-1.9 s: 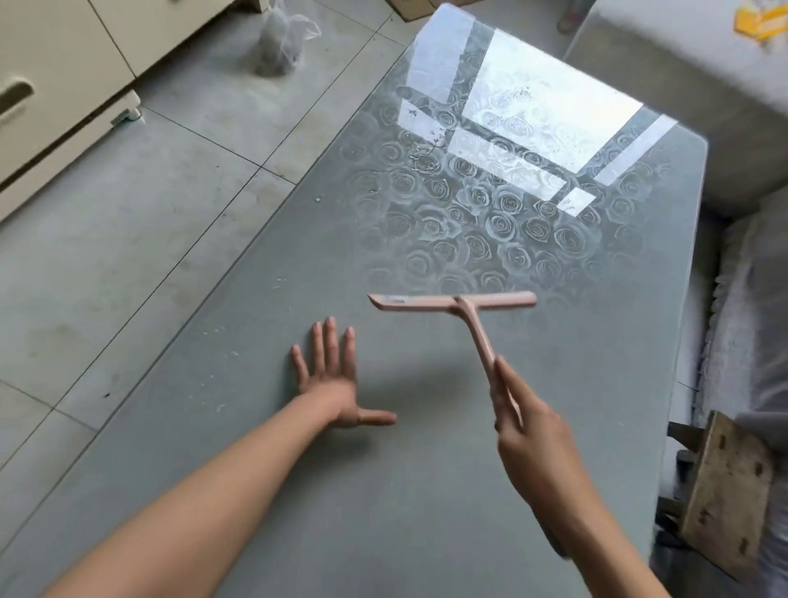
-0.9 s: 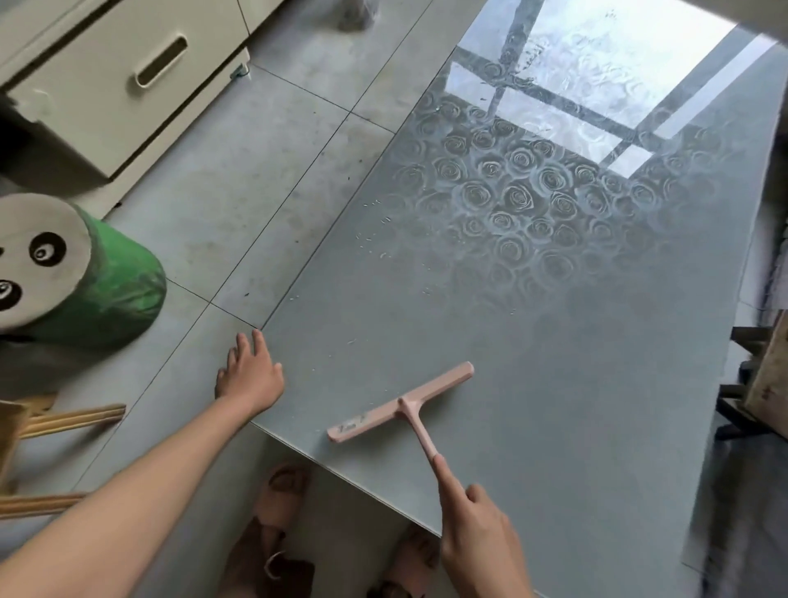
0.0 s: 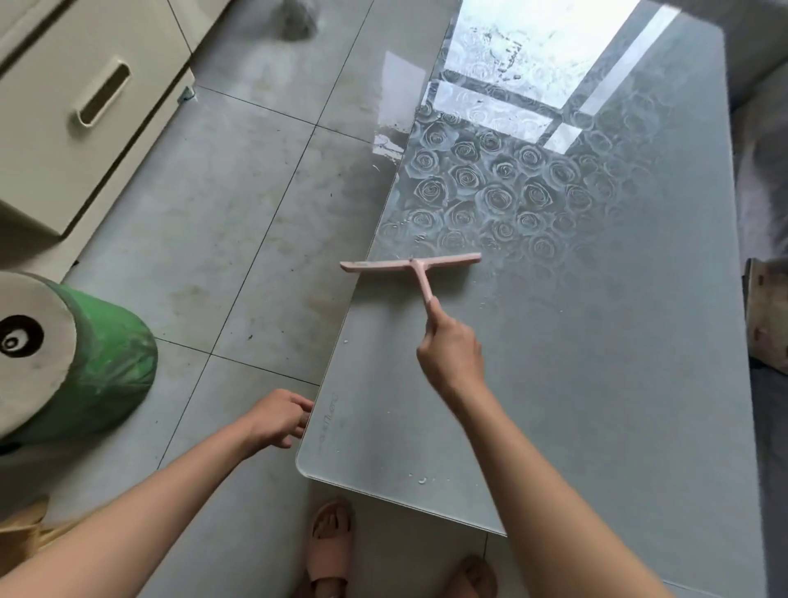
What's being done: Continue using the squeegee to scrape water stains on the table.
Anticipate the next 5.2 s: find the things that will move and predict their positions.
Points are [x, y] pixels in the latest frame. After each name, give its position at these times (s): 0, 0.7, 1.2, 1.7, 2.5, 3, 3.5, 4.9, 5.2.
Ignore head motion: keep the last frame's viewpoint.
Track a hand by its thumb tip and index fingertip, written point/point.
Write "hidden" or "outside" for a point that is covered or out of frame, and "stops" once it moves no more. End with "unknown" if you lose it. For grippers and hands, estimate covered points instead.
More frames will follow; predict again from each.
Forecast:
pink squeegee: [419, 268] [431, 432] [489, 522] [533, 519] [470, 412] [421, 406] [410, 355] [432, 173] [433, 197]
left hand: [288, 422]/[323, 420] [280, 427]/[318, 422] [307, 442]/[315, 436] [330, 446]/[332, 394] [306, 417]/[321, 404] [288, 410]/[317, 394] [296, 389]/[314, 375] [356, 303]/[371, 293] [354, 282]/[369, 269]
right hand: [435, 324]/[429, 294] [461, 526]/[453, 463] outside/[521, 578] outside/[571, 595] [482, 483]/[476, 432] [433, 492]/[433, 437] [419, 426]/[420, 379] [441, 215]/[434, 186] [447, 243]/[438, 214]

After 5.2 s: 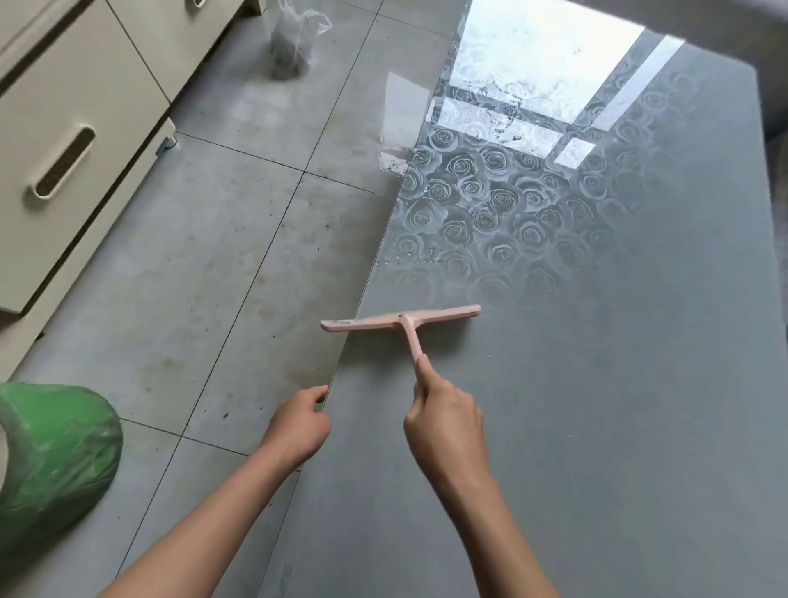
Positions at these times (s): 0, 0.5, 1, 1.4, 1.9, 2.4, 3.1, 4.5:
pink squeegee: [408, 323] [458, 278] [508, 532] [464, 398] [440, 376] [436, 315] [439, 253] [415, 314]
left hand: [317, 414]/[339, 387] [323, 401]/[331, 371] [325, 422]/[345, 376] [310, 405]/[350, 374] [307, 393]/[354, 375] [290, 369]/[315, 350] [292, 404]/[311, 405] [253, 299]/[282, 296]
right hand: [425, 386]/[414, 342] [483, 349]/[475, 311] outside [479, 502]/[481, 453] [459, 464]/[456, 421] [448, 387]/[445, 347] [448, 328]/[446, 289] [408, 387]/[419, 352]

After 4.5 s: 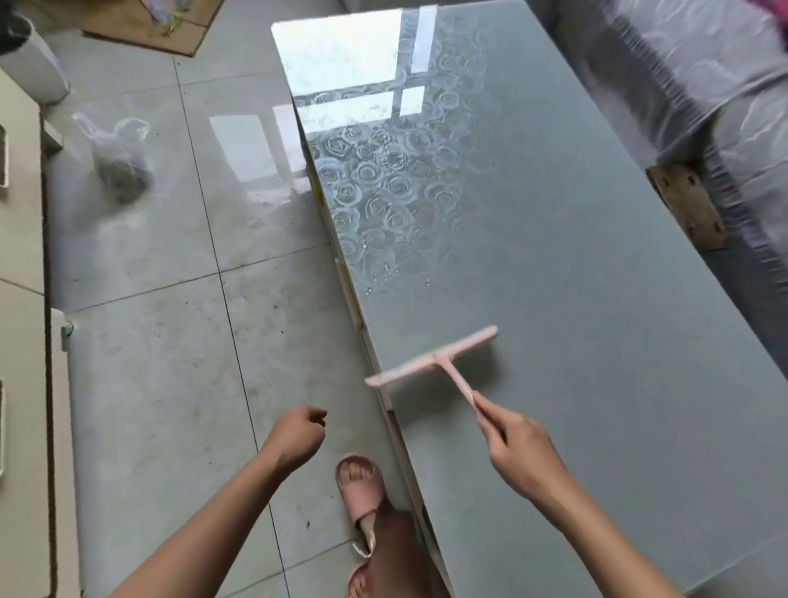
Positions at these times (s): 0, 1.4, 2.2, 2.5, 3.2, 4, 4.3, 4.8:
pink squeegee: [443, 360] [376, 206] [486, 230] [605, 335] outside outside outside outside
left hand: [306, 432]/[319, 410] [292, 245]/[306, 238] [388, 223]/[397, 214] [473, 278]/[477, 258] [669, 418]/[643, 340] [648, 419]/[624, 344] stops
right hand: [479, 418]/[465, 386] [397, 248]/[391, 225] [510, 286]/[519, 268] [626, 398]/[632, 376] outside outside outside outside

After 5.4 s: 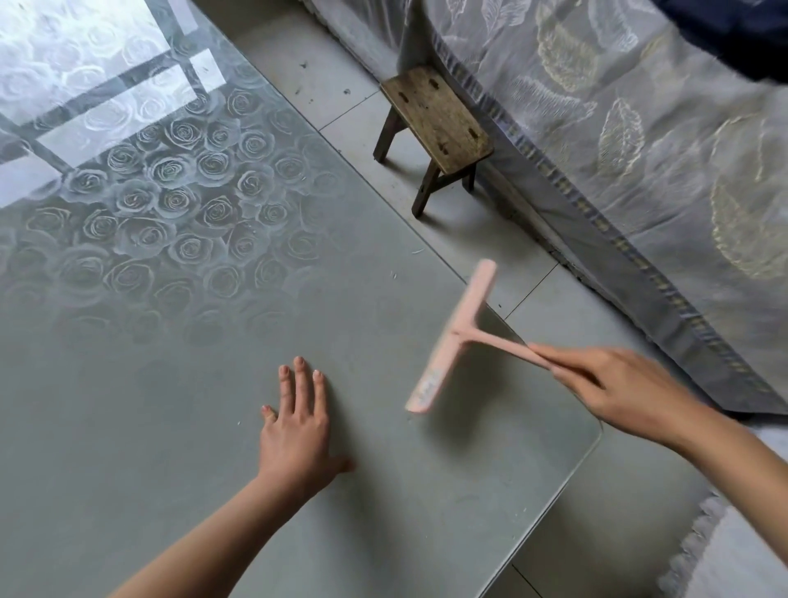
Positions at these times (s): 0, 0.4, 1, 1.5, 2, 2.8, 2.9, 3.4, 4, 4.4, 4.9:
pink squeegee: [464, 333] [405, 306] [358, 281] [308, 265] [239, 256] [255, 278] [205, 272] [142, 274] [67, 276] [129, 296] [392, 442]
left hand: [355, 456]/[313, 366] [320, 425]/[280, 343] [240, 385]/[169, 304] [247, 384]/[164, 304] [252, 384]/[167, 305] [110, 382]/[30, 316] [90, 380]/[12, 320] [34, 399]/outside outside [37, 406]/outside [173, 416]/[140, 357]
right hand: [546, 373]/[517, 346] [490, 342]/[463, 316] [448, 311]/[417, 287] [391, 288]/[360, 264] [325, 268]/[301, 248] [313, 286]/[290, 268] [266, 288]/[247, 269] [192, 281]/[172, 264] [112, 280]/[101, 264] [200, 349]/[188, 317] [483, 504]/[457, 453]

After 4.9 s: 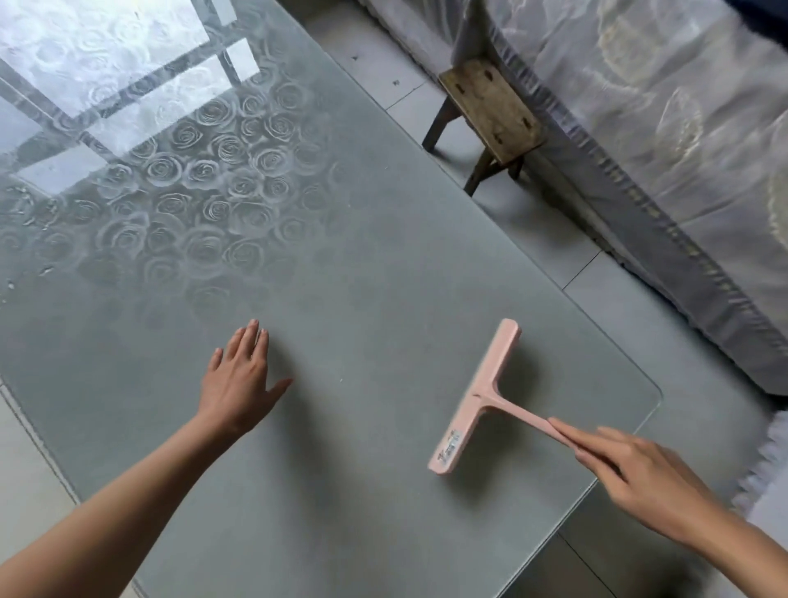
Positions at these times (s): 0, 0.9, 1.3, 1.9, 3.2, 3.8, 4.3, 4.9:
pink squeegee: [486, 396] [328, 379] [339, 381] [236, 369] [49, 301] outside outside [273, 412]
left hand: [292, 372]/[261, 322] [256, 373]/[269, 333] [175, 385]/[177, 345] [70, 428]/[50, 389] outside/[32, 392] outside outside [138, 441]/[125, 403]
right hand: [571, 447]/[549, 405] [397, 416]/[374, 384] [386, 427]/[363, 390] [285, 405]/[262, 374] [104, 341]/[88, 313] [13, 322]/[12, 305] [34, 337]/[36, 315] [330, 484]/[325, 434]

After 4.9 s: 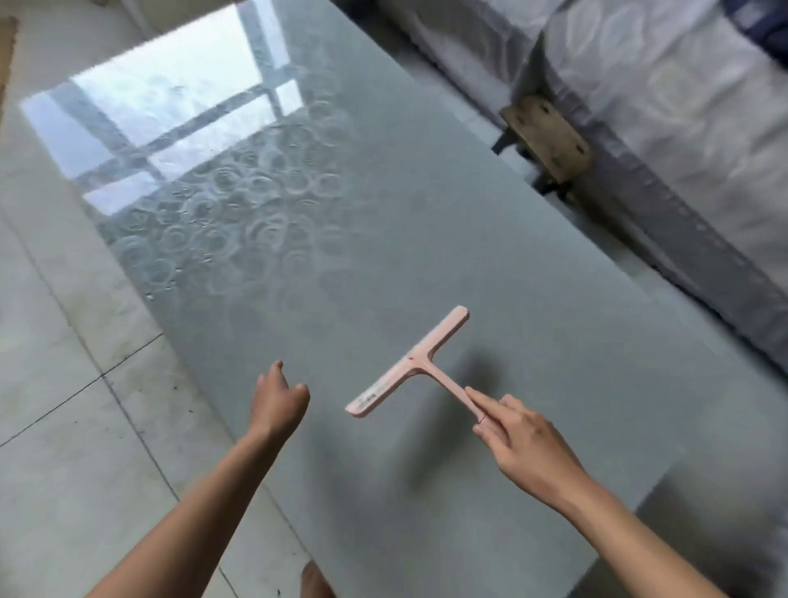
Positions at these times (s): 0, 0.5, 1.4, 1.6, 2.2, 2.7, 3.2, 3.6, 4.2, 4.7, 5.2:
pink squeegee: [420, 363] [670, 469] [598, 414] [587, 389] [569, 361] [564, 313] [554, 287] [596, 286] [549, 274] [550, 311] [757, 429]
left hand: [298, 391]/[278, 364] [480, 412]/[444, 370] [476, 390]/[477, 356] [465, 385]/[477, 353] [465, 360]/[475, 344] [488, 348]/[454, 290] [489, 336]/[428, 269] [493, 337]/[428, 269] [485, 342]/[431, 267] [431, 343]/[418, 298] [511, 399]/[500, 344]
right hand: [475, 418]/[464, 380] [752, 556]/[730, 503] [647, 465]/[624, 425] [655, 443]/[633, 406] [639, 408]/[618, 376] [617, 344]/[598, 318] [606, 314]/[585, 291] [653, 307]/[625, 287] [600, 292]/[573, 272] [616, 351]/[593, 323] outside

